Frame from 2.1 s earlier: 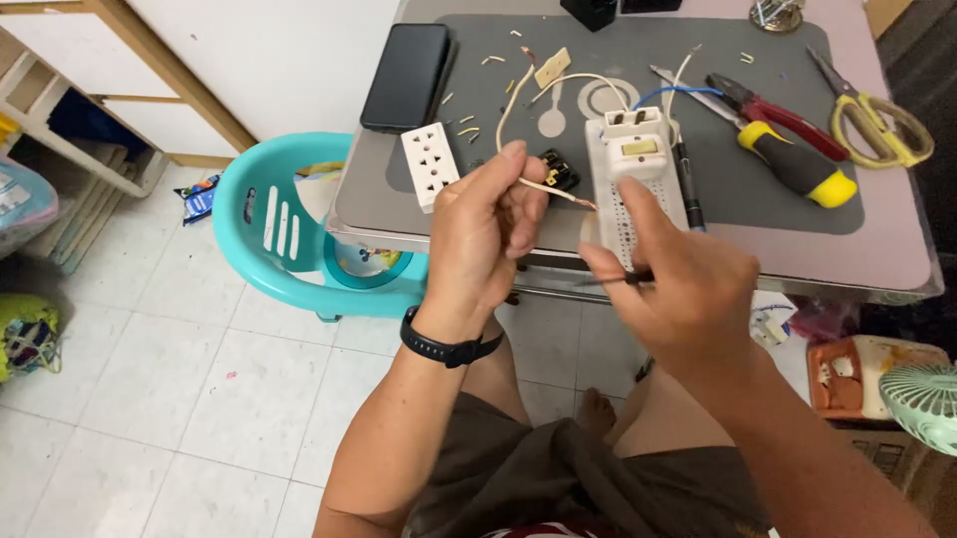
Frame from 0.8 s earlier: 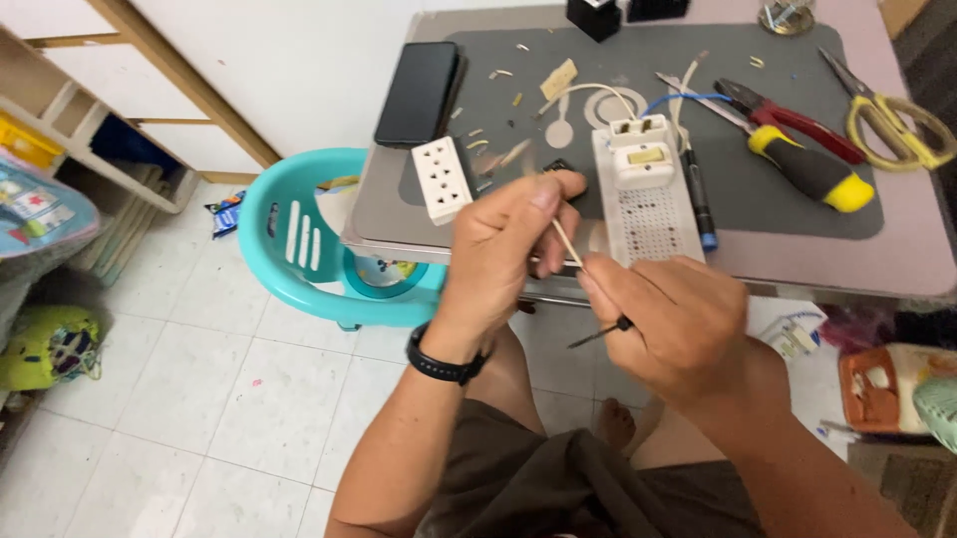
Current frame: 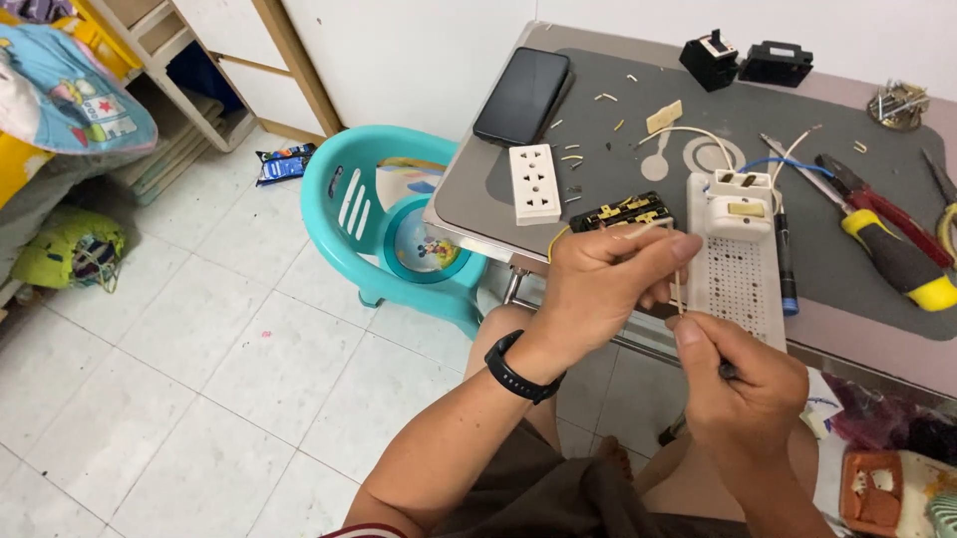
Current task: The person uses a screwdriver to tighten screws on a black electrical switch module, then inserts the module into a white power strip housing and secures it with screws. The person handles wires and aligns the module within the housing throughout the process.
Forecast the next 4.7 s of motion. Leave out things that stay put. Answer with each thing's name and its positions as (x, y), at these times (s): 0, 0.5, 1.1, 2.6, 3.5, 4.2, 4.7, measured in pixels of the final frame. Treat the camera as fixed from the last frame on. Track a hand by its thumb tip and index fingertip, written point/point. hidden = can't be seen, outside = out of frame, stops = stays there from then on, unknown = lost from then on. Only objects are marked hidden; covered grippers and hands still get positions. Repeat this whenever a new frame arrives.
short white wire: (655, 226) (648, 227) (650, 223) (800, 419) (733, 303) (716, 390) (703, 407)
black socket module with brass contacts: (621, 218) (621, 218) (621, 218) (626, 200) (677, 255) (693, 304) (683, 322)
small black screwdriver: (727, 369) (744, 353) (762, 352) (880, 422) (769, 349) (744, 357) (767, 376)
short yellow wire: (556, 239) (556, 239) hidden hidden (651, 322) (653, 386) (653, 338)
left hand: (689, 244)/(692, 262) (674, 243)/(677, 285) (677, 235)/(699, 248) (634, 230)/(643, 171) (666, 244)/(691, 250) (711, 343)/(717, 279) (709, 322)/(723, 313)
right hand: (691, 326)/(674, 329) (689, 319)/(671, 335) (710, 315)/(679, 334) (826, 360)/(804, 341) (732, 290)/(727, 292) (775, 314)/(704, 300) (718, 328)/(701, 319)

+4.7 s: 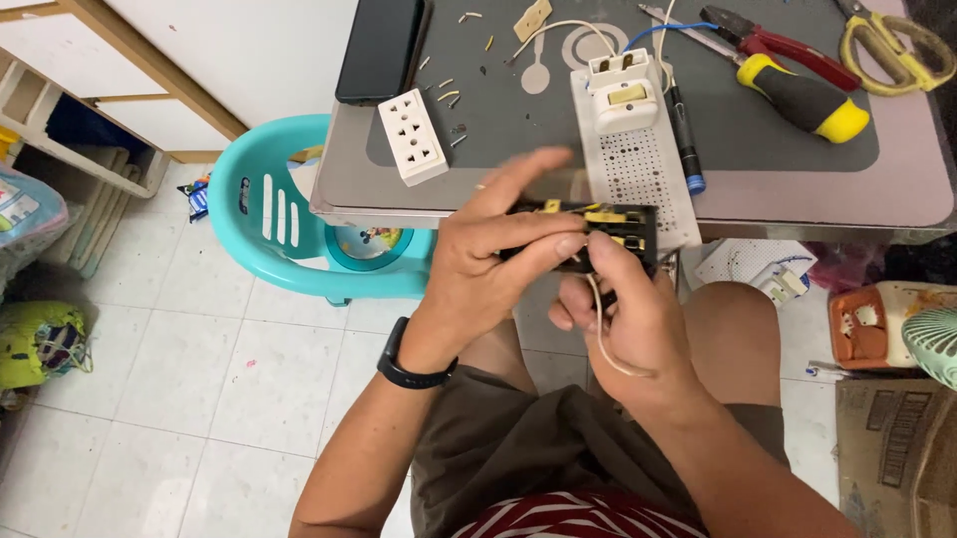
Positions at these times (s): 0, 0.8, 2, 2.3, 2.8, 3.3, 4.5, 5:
short white wire: (600, 321) (582, 307) (511, 337) (515, 324) (521, 334) (515, 325) (501, 384) (520, 390)
black socket module with brass contacts: (586, 236) (611, 234) (573, 308) (581, 294) (577, 297) (566, 291) (553, 287) (566, 287)
small black screwdriver: (652, 271) (638, 332) (675, 293) (682, 292) (678, 302) (680, 313) (622, 301) (635, 308)
short yellow wire: (528, 268) (522, 199) (546, 230) (553, 202) (554, 199) (552, 188) (517, 201) (521, 203)
left hand: (573, 236)/(583, 221) (587, 250)/(594, 240) (574, 305)/(595, 274) (579, 296)/(603, 251) (575, 299)/(581, 289) (558, 293)/(560, 288) (551, 274)/(552, 282) (559, 279)/(560, 284)
right hand: (595, 236)/(579, 232) (631, 289)/(589, 334) (596, 276)/(597, 290) (616, 266)/(606, 279) (624, 279)/(623, 289) (623, 282)/(618, 294) (592, 262)/(587, 263) (605, 264)/(600, 280)

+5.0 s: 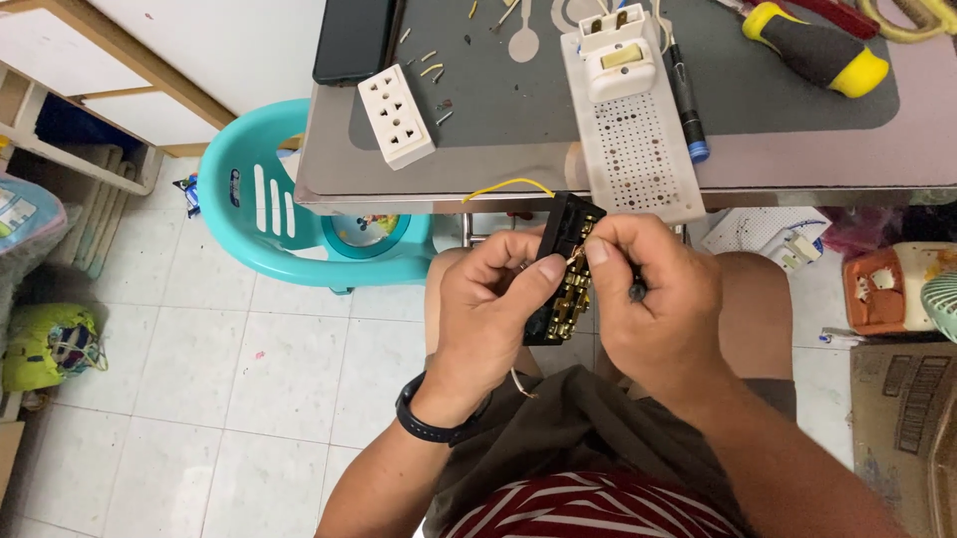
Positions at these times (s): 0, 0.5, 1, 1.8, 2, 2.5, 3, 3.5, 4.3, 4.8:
short white wire: (517, 381) (539, 384) (529, 371) (492, 342) (486, 337) (467, 322) (476, 324) (485, 325) (467, 319) (471, 321)
black socket module with brass contacts: (562, 271) (561, 265) (548, 252) (505, 227) (492, 222) (495, 229) (505, 231) (482, 218) (494, 229) (503, 231)
small black screwdriver: (637, 290) (640, 316) (634, 309) (614, 261) (599, 247) (551, 260) (560, 264) (549, 287) (555, 240) (566, 239)
short yellow wire: (510, 182) (479, 173) (465, 163) (395, 192) (418, 228) (437, 172) (448, 170) (395, 151) (442, 176) (444, 163)
left hand: (554, 262)/(555, 267) (556, 275)/(553, 276) (545, 259)/(538, 271) (516, 257)/(497, 254) (507, 254)/(486, 248) (470, 225)/(477, 223) (481, 227)/(486, 228) (479, 228)/(472, 231) (472, 223)/(477, 227) (488, 227)/(486, 229)
right hand: (602, 243)/(598, 262) (603, 255)/(587, 255) (574, 262)/(572, 239) (538, 241)/(533, 234) (529, 237)/(521, 249) (549, 251)/(525, 226) (545, 241)/(531, 226) (532, 252)/(520, 232) (570, 243)/(553, 232) (580, 246)/(563, 236)

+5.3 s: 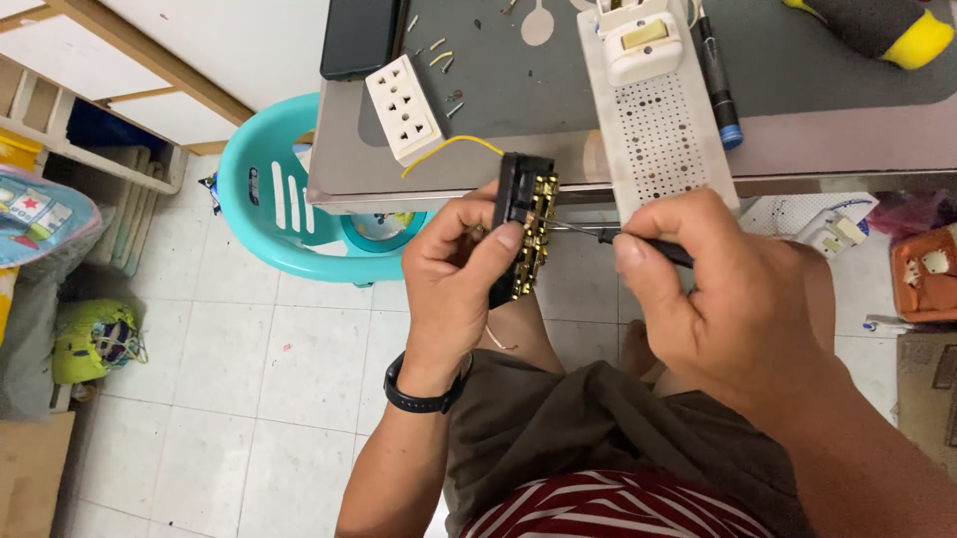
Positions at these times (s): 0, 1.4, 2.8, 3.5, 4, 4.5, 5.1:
short white wire: (492, 333) (520, 334) (388, 287) hidden hidden (586, 305) (716, 208)
black socket module with brass contacts: (522, 227) (548, 228) (359, 167) (497, 170) (533, 194) (633, 273) (629, 257)
small black screwdriver: (616, 236) (635, 238) (513, 105) (536, 102) stops
short yellow wire: (450, 140) (475, 138) (287, 166) (515, 72) (481, 102) (610, 248) (629, 187)
left hand: (513, 230)/(503, 242) (542, 230)/(537, 235) (333, 189)/(346, 184) (449, 180)/(440, 115) (491, 214)/(467, 157) (588, 316)/(611, 201) (645, 291)/(630, 181)
right hand: (632, 249)/(640, 235) (662, 232)/(667, 241) (513, 149)/(492, 148) (563, 338)/(618, 360) (556, 235)/(533, 188) (630, 255)/(589, 229) (636, 298)/(650, 337)

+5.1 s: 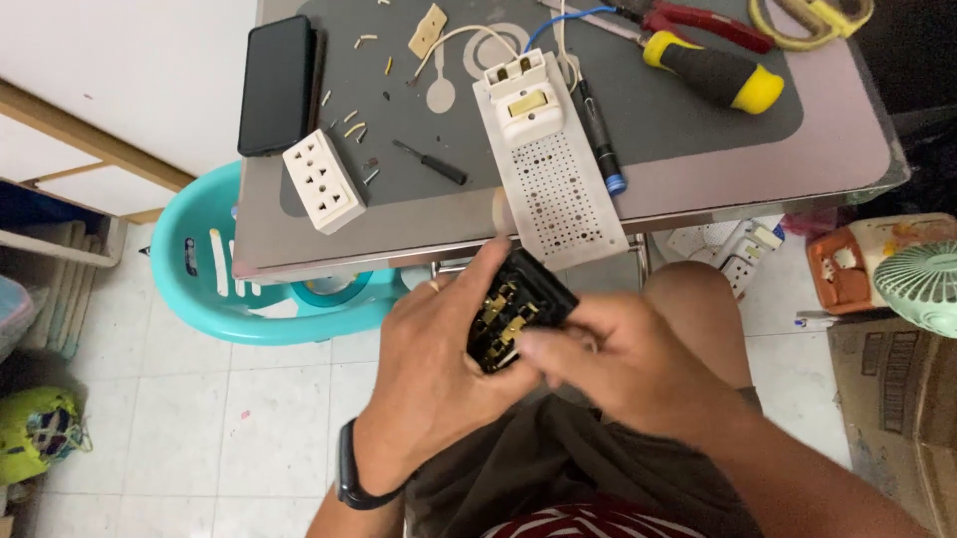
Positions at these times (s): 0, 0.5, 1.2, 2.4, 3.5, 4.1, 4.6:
short white wire: (572, 265) (668, 164) (709, 160) (701, 259) (679, 229) (631, 215) (605, 196)
black socket module with brass contacts: (516, 311) (581, 113) (654, 109) (654, 195) (618, 185) (578, 167) (543, 153)
white perforated board with switch: (547, 160) (547, 160) (547, 160) (535, 144) (511, 191) (511, 205) (511, 205)
short yellow wire: (496, 253) (498, 200) (541, 145) (554, 183) (511, 210) (492, 214) (499, 229)
left hand: (536, 340)/(504, 243) (525, 223)/(543, 223) (536, 159)/(490, 193) (586, 254)/(522, 170) (492, 295)/(500, 277) (482, 236)/(489, 236) (501, 245)/(503, 232)
right hand: (527, 348)/(547, 383) (655, 59)/(605, 64) (718, 76)/(697, 88) (712, 193)/(670, 179) (680, 160)/(636, 160) (626, 153)/(597, 152) (585, 134)/(557, 139)

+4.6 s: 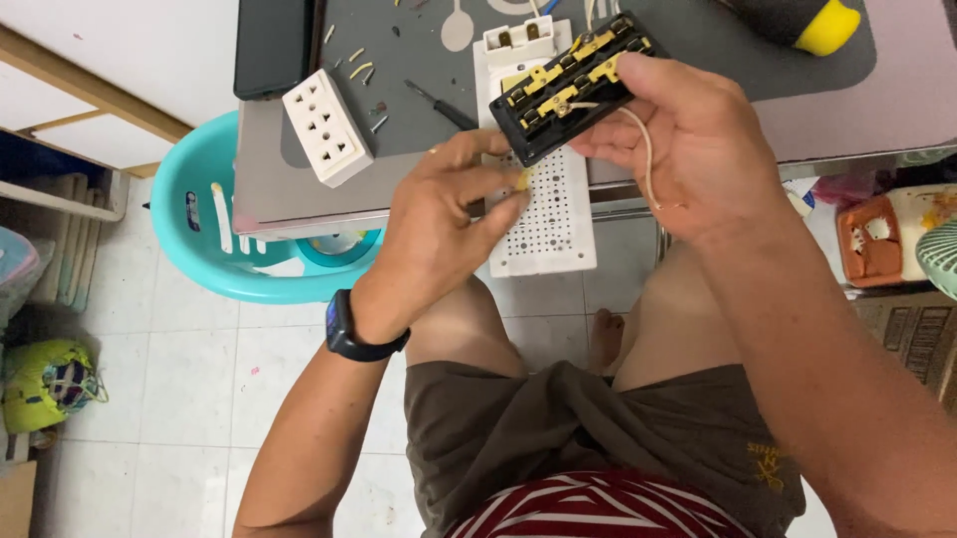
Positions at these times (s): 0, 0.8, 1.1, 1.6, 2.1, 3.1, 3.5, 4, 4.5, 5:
short white wire: (646, 140) (602, 122) (581, 135) (567, 156) (574, 136) (542, 121) (541, 131) (535, 139) (539, 124) (543, 129)
black socket module with brass contacts: (577, 88) (536, 107) (511, 95) (505, 92) (497, 99) (494, 107) (498, 105) (498, 107) (492, 103) (503, 108)
left hand: (524, 195)/(527, 181) (542, 171)/(481, 74) (527, 152)/(456, 78) (529, 141)/(456, 77) (515, 160)/(448, 87) (513, 158)/(443, 87) (515, 160)/(448, 86) (515, 160)/(445, 87) (509, 154)/(441, 84) (515, 157)/(450, 86)
right hand: (630, 64)/(593, 73) (625, 198)/(602, 197) (608, 231)/(585, 228) (610, 254)/(623, 305) (632, 174)/(618, 163) (564, 175)/(608, 207) (575, 178)/(614, 215) (593, 172)/(624, 220) (552, 189)/(561, 206) (549, 168)/(615, 209)

